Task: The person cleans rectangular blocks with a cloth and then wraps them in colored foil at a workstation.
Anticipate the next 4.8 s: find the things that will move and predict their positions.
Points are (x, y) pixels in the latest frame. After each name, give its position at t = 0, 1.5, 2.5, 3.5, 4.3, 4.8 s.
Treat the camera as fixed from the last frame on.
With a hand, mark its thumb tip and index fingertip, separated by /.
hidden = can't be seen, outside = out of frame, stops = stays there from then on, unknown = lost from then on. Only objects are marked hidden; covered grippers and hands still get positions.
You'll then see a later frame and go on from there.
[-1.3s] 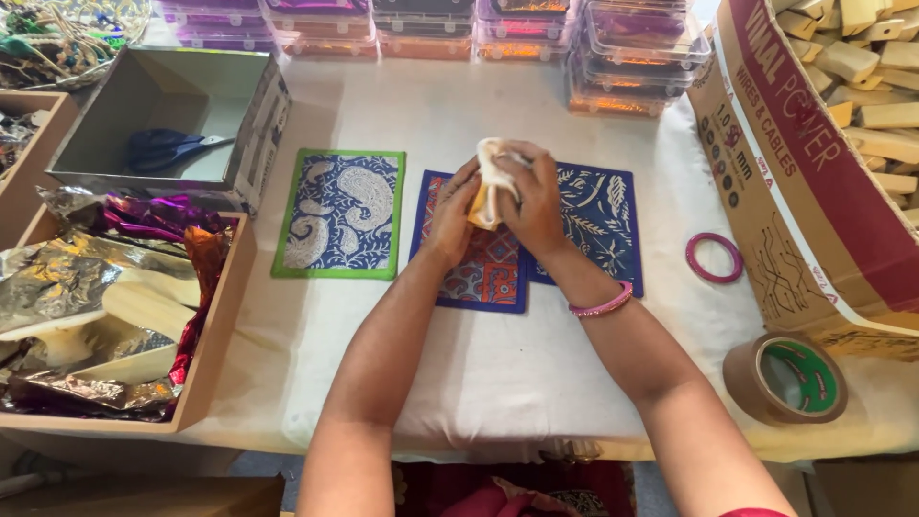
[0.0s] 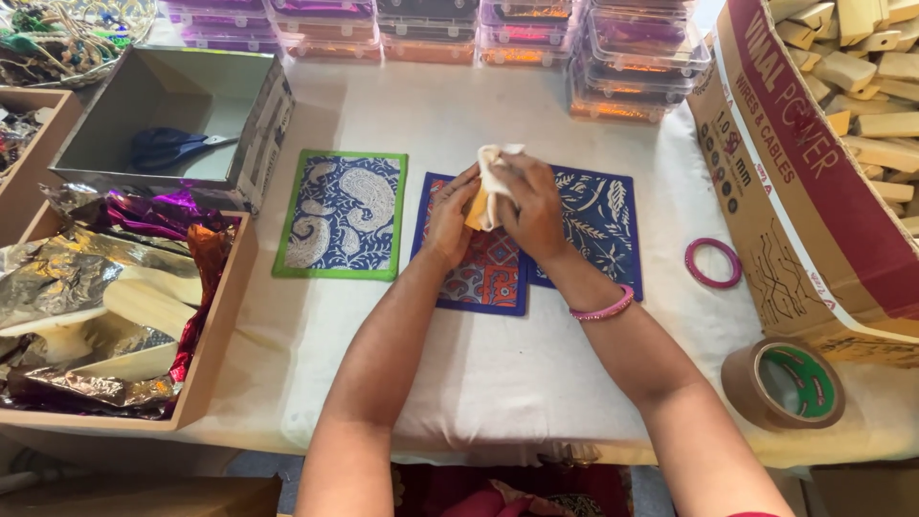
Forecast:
pale yellow rectangular block: (481, 201) (477, 205) hidden (459, 172) (475, 189) (493, 181)
cream cleaning cloth: (497, 181) (515, 176) (516, 190) (495, 204) (493, 178) (518, 167)
left hand: (473, 180)/(486, 159) (460, 169)/(486, 157) (446, 164)/(487, 153) (452, 168)/(456, 145) (464, 171)/(460, 139) (494, 194)/(470, 139)
right hand: (500, 195)/(492, 169) (497, 198)/(481, 167) (495, 205)/(479, 184) (469, 219)/(453, 187) (499, 198)/(492, 158) (512, 175)/(508, 163)

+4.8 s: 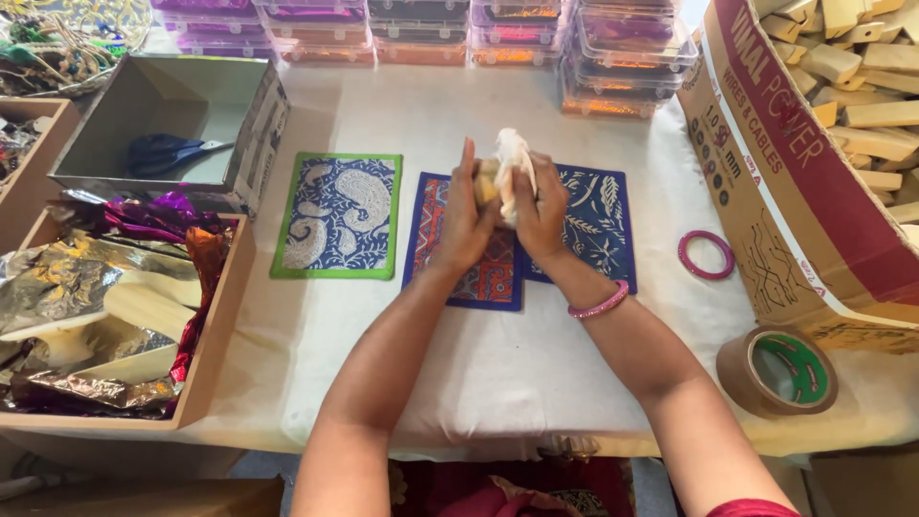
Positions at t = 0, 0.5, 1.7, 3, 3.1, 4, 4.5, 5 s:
pale yellow rectangular block: (488, 182) hidden (456, 186) (460, 194) (461, 194) (474, 211) (476, 210) (459, 191)
cream cleaning cloth: (513, 168) (494, 173) (503, 195) (513, 191) (512, 188) (507, 186) (511, 190) (498, 189)
left hand: (490, 196)/(464, 141) (498, 206)/(468, 141) (461, 172)/(450, 138) (454, 173)/(442, 150) (455, 174)/(447, 150) (489, 188)/(465, 155) (478, 181)/(466, 151) (460, 173)/(425, 143)
right hand: (507, 176)/(503, 164) (487, 191)/(492, 162) (477, 212)/(484, 187) (490, 221)/(484, 203) (490, 216)/(482, 196) (498, 207)/(496, 169) (497, 195)/(497, 170) (473, 233)/(484, 174)

